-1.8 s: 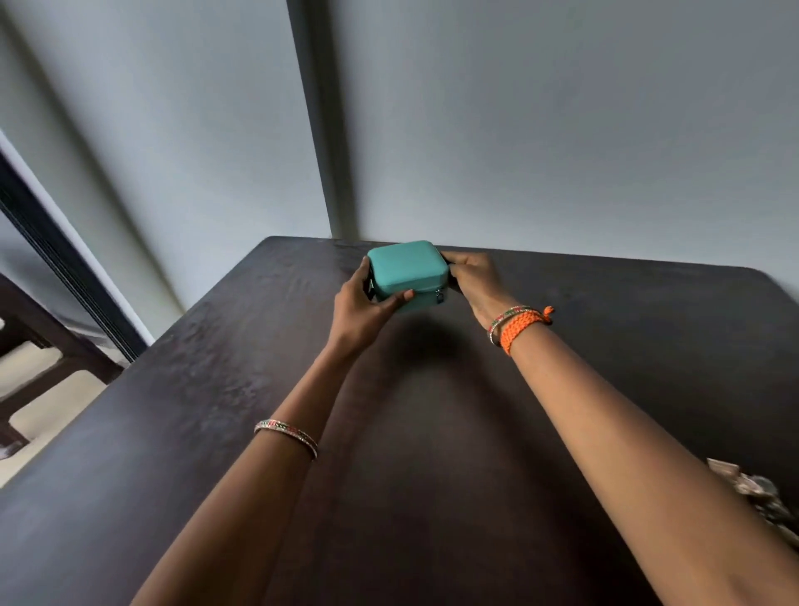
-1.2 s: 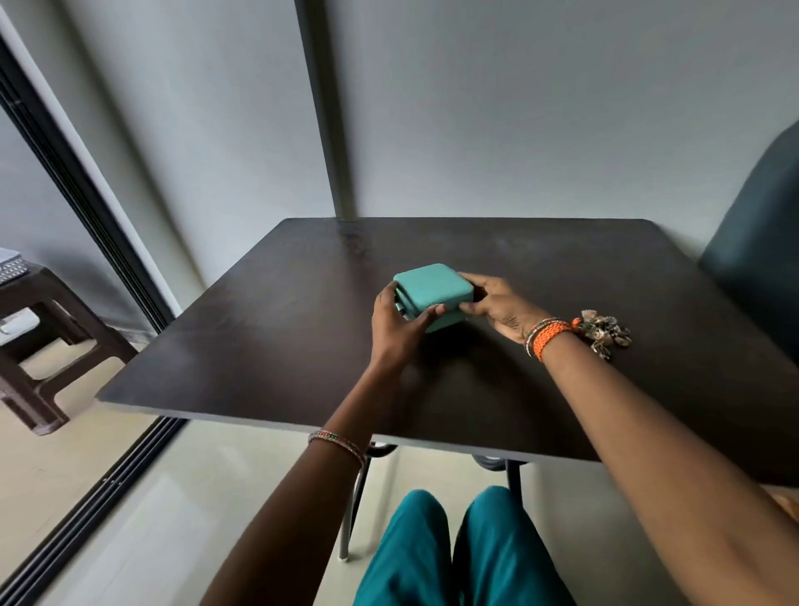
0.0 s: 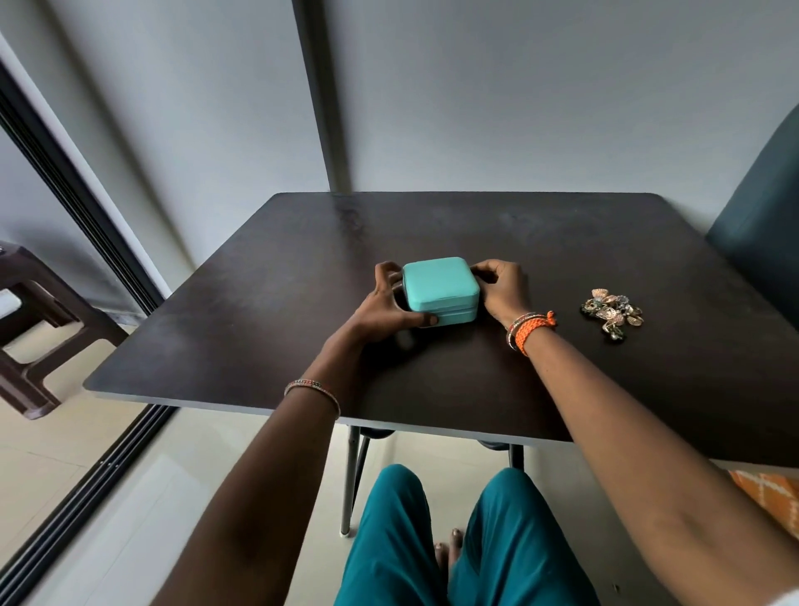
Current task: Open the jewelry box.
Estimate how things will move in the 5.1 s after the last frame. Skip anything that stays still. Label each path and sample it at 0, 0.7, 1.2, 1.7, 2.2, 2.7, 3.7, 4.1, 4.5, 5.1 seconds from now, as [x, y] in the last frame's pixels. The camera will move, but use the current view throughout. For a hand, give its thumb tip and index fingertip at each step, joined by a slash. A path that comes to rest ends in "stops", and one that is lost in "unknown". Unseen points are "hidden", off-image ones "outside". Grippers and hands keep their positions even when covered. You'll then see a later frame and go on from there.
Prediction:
left hand: [436, 323]/[403, 275] [439, 323]/[417, 272] [437, 327]/[417, 268] [435, 321]/[407, 270] [435, 312]/[417, 303] [425, 311]/[409, 316] [393, 299]/[391, 304] [399, 268]/[401, 265] [419, 324]/[417, 275] [438, 329]/[398, 251]
right hand: [472, 277]/[470, 272] [487, 309]/[484, 310] [437, 325]/[435, 331] [443, 331]/[426, 323] [456, 309]/[452, 275] [453, 306]/[453, 283] [456, 310]/[458, 287] [459, 310]/[457, 288] [459, 307]/[459, 285] [448, 218]/[460, 220]

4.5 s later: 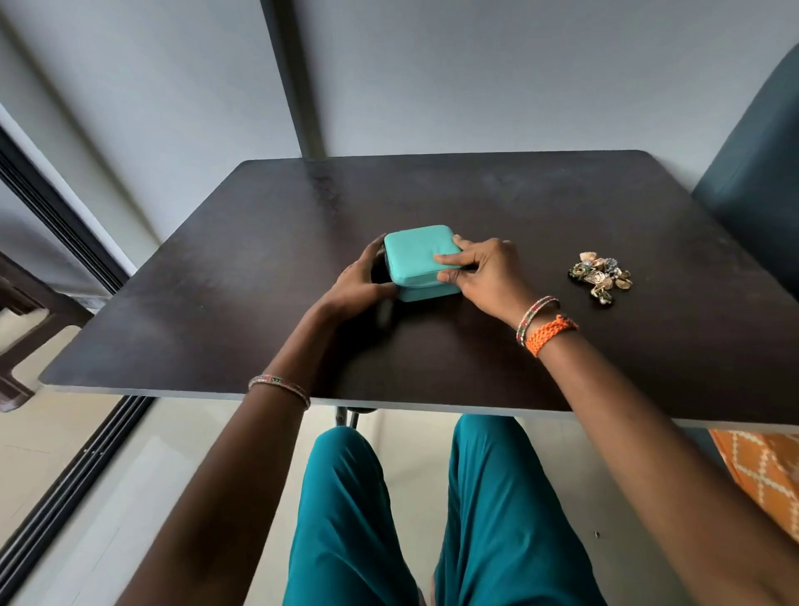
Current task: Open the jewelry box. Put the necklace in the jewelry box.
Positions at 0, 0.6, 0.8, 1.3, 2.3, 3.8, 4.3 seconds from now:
teal jewelry box: [421, 262] [418, 245] [416, 239] [416, 240] [377, 256] [333, 266] [318, 270]
short silver necklace with pendant: hidden [447, 263] [447, 263] [447, 263] [447, 263] [372, 283] [353, 257]
left hand: [402, 297]/[398, 245] [421, 303]/[376, 220] [420, 300]/[380, 220] [417, 299]/[376, 214] [381, 310]/[357, 247] [330, 294]/[324, 257] [317, 278]/[323, 265]
right hand: [443, 279]/[443, 254] [429, 182]/[441, 184] [431, 169]/[445, 172] [459, 230]/[432, 211] [413, 278]/[414, 255] [366, 276]/[372, 275] [353, 251]/[358, 254]

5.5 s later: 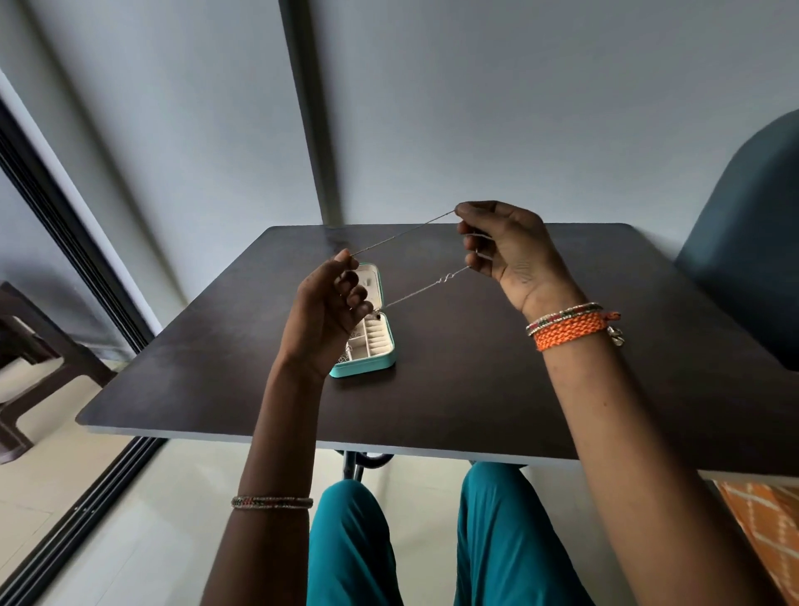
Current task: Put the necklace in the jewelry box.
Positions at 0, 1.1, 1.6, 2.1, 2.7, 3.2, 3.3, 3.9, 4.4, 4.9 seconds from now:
short silver necklace with pendant: [418, 260] [456, 293] [454, 317] [458, 329] [450, 336] [470, 318] [446, 330] [453, 321] [458, 305] [463, 301]
left hand: [348, 256]/[355, 266] [465, 332]/[469, 338] [438, 293]/[450, 296] [441, 295]/[449, 293] [444, 287]/[453, 294] [455, 284]/[460, 281] [455, 285]/[461, 282] [413, 286]/[383, 292] [451, 286]/[456, 290] [444, 286]/[451, 290]
right hand: [458, 212]/[461, 215] [458, 224]/[455, 227] [464, 272]/[453, 275] [453, 289]/[448, 291] [457, 286]/[453, 289] [459, 289]/[461, 279] [458, 289]/[461, 279] [470, 289]/[467, 287] [475, 286]/[472, 287] [481, 290]/[482, 284]

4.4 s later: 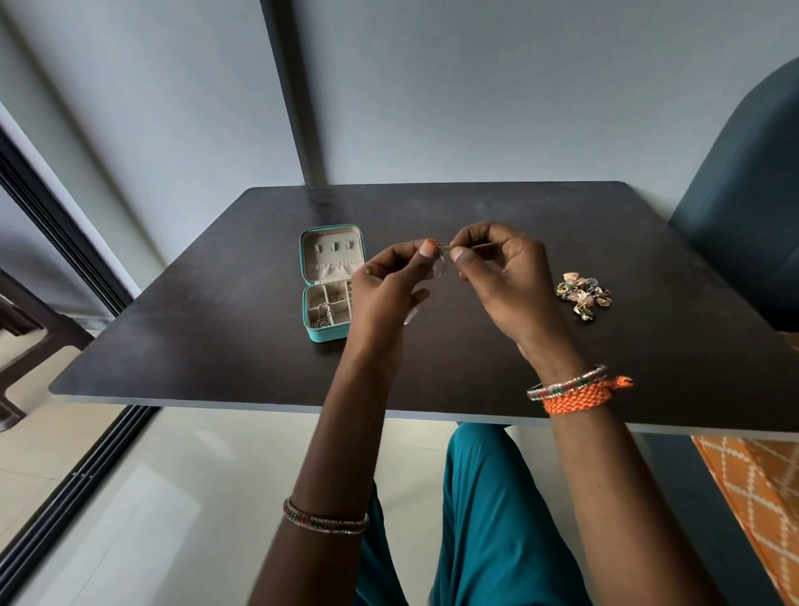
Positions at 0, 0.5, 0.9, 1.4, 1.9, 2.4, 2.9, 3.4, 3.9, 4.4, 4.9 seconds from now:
short silver necklace with pendant: [438, 265] [444, 260] [460, 312] [462, 262] [449, 258] [442, 274] [466, 269] [469, 288] [435, 247] [438, 258] [433, 248]
left hand: [431, 245]/[436, 248] [424, 245]/[431, 249] [430, 245]/[435, 253] [402, 249]/[410, 250] [386, 255]/[407, 249] [385, 244]/[390, 222] [402, 282]/[406, 272] [437, 298]/[439, 288] [389, 277]/[396, 277] [378, 288]/[383, 282] [363, 287]/[365, 278]
right hand: [457, 244]/[453, 245] [463, 249]/[464, 242] [443, 257]/[442, 258] [476, 239]/[475, 242] [482, 248]/[485, 247] [484, 259]/[486, 258] [519, 246]/[518, 247] [481, 213]/[483, 216] [468, 185]/[465, 187] [498, 234]/[475, 217] [501, 207]/[498, 220]

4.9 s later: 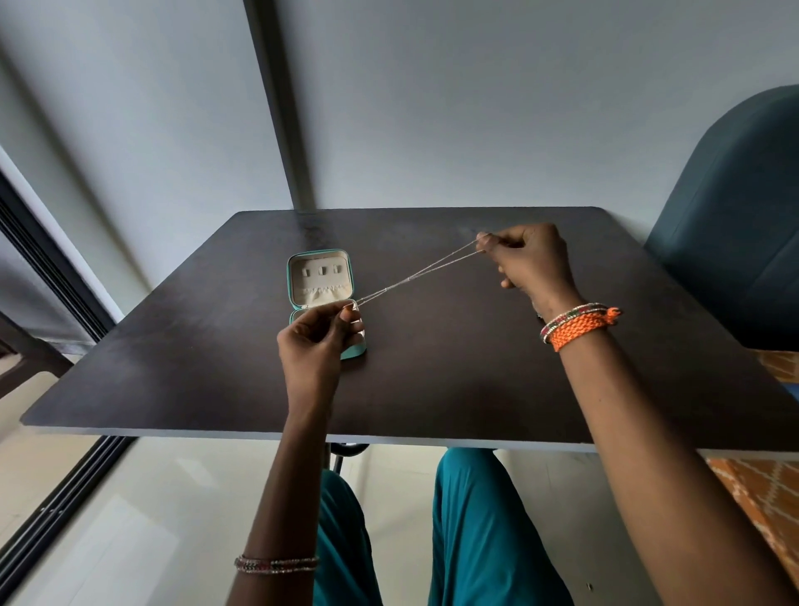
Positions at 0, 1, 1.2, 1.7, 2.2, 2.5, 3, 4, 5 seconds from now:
short silver necklace with pendant: [418, 274] [454, 297] [430, 289] [473, 318] [480, 319] [476, 318] [479, 315] [478, 314] [476, 320]
left hand: [350, 312]/[352, 303] [415, 346]/[419, 341] [370, 331]/[373, 328] [451, 359]/[450, 365] [470, 371]/[468, 369] [478, 368]/[475, 370] [483, 363]/[480, 371] [492, 359]/[484, 370] [296, 333]/[290, 318]
right hand: [483, 234]/[481, 246] [494, 240]/[484, 235] [489, 252]/[479, 244] [510, 280]/[489, 289] [490, 278]/[474, 281] [480, 278]/[472, 278] [478, 277]/[474, 274] [485, 268]/[472, 272] [306, 326]/[303, 316]

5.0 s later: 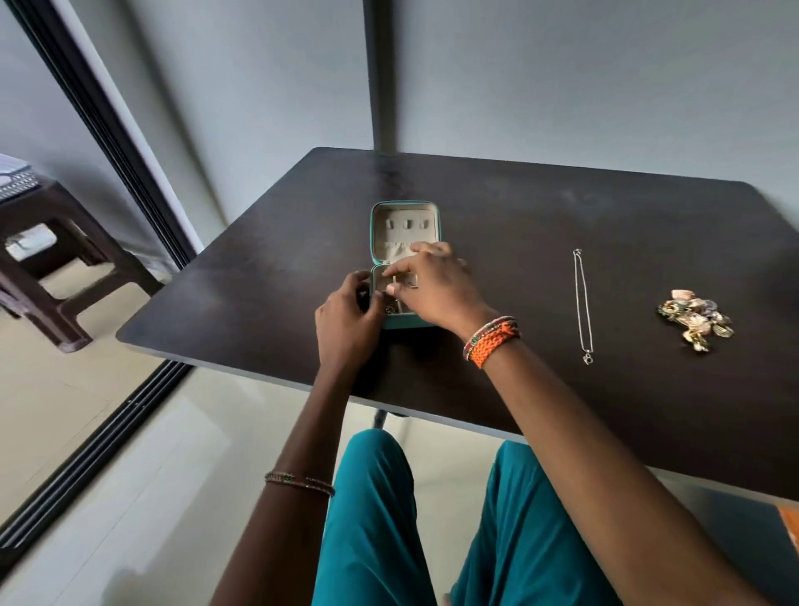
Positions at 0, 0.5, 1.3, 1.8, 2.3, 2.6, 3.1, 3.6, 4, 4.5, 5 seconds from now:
long silver chain necklace: [393, 304] [392, 283] [489, 257] [523, 278] [520, 296] [502, 294] [474, 306] [506, 292] [482, 259] [488, 205] [527, 191]
left hand: [378, 290]/[371, 272] [377, 287]/[374, 267] [411, 275]/[416, 295] [437, 333]/[447, 333] [394, 287]/[404, 298] [385, 273]/[389, 290] [359, 270]/[379, 285] [378, 268]/[392, 279] [363, 269]/[382, 284] [448, 201]/[469, 215] [468, 252]/[481, 258]
right hand: [389, 285]/[386, 272] [393, 240]/[393, 249] [585, 115]/[575, 125] [636, 172]/[622, 188] [629, 234]/[631, 234] [590, 226]/[587, 238] [554, 273]/[557, 272] [556, 180]/[548, 198] [515, 130]/[508, 144] [559, 26]/[567, 37] [568, 2]/outside

